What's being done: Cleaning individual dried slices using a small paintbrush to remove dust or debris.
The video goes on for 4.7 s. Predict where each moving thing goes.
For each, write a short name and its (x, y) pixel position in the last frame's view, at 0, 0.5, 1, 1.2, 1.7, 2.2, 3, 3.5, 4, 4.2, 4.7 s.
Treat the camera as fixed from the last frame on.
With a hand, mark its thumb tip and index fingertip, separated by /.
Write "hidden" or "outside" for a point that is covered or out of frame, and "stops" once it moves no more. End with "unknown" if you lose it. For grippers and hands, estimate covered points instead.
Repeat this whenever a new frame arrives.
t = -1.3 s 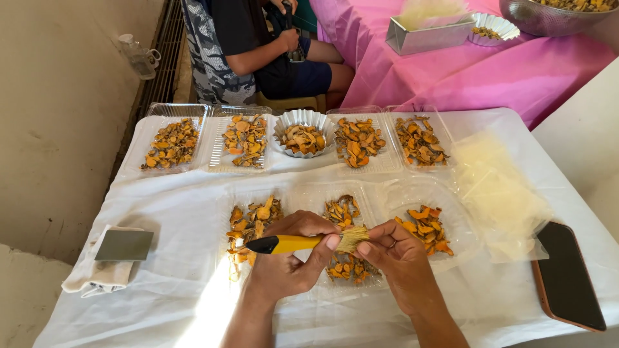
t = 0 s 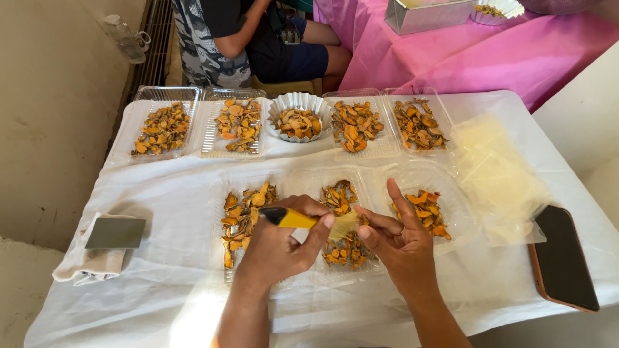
yellow paintbrush with black tip: (308, 221) (313, 218) (304, 213) (300, 212) (285, 212) (286, 213) (297, 231) (297, 231) (299, 231) (305, 223) (294, 210)
dried orange slice: (363, 220) (409, 201) (413, 200) (415, 199) hidden hidden hidden hidden hidden hidden hidden
dried orange slice: hidden hidden hidden hidden hidden hidden (360, 206) (361, 209) (371, 205) (377, 205) (361, 223)
left hand: (331, 217)/(329, 221) (330, 213)/(332, 215) (327, 207)/(323, 204) (323, 204)/(320, 201) (309, 195)/(311, 199) (310, 196)/(312, 200) (324, 218)/(330, 216) (326, 220)/(330, 217) (328, 219)/(334, 217) (328, 217)/(334, 218) (320, 204)/(324, 209)
right hand: (362, 233)/(390, 183) (410, 214)/(423, 185) (422, 211)/(417, 204) (426, 200)/(425, 194) (373, 218)/(370, 217) (357, 225)/(360, 222) (365, 211)/(367, 211) (367, 212)/(367, 212) (376, 210)/(378, 210) (377, 215)/(380, 213) (361, 237)/(368, 237)

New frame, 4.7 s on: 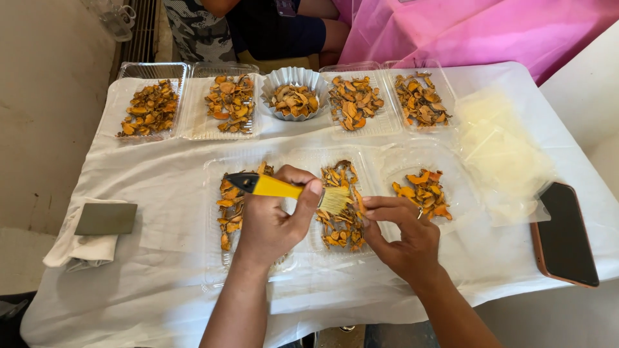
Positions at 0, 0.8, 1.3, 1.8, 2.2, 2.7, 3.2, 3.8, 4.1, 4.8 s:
yellow paintbrush with black tip: (288, 190) (282, 188) (297, 186) (288, 180) (288, 184) (287, 189) (298, 208) (291, 205) (292, 207) (291, 198)
dried orange slice: (360, 203) (359, 214) (358, 216) (434, 177) hidden hidden hidden hidden hidden hidden
left hand: (316, 183)/(321, 189) (312, 184)/(311, 193) (318, 180)/(316, 187) (308, 172)/(306, 176) (309, 172)/(311, 176) (310, 175)/(314, 178) (320, 198)/(325, 203) (320, 189)/(325, 194) stops
right hand: (360, 217)/(367, 217) (367, 228)/(370, 226) (369, 233)/(371, 230) (439, 190)/(440, 181) (352, 209)/(363, 204) (349, 194)/(352, 196) (358, 198)/(352, 198) (357, 198)/(352, 197) (358, 198)/(354, 197) (350, 218)/(363, 213)

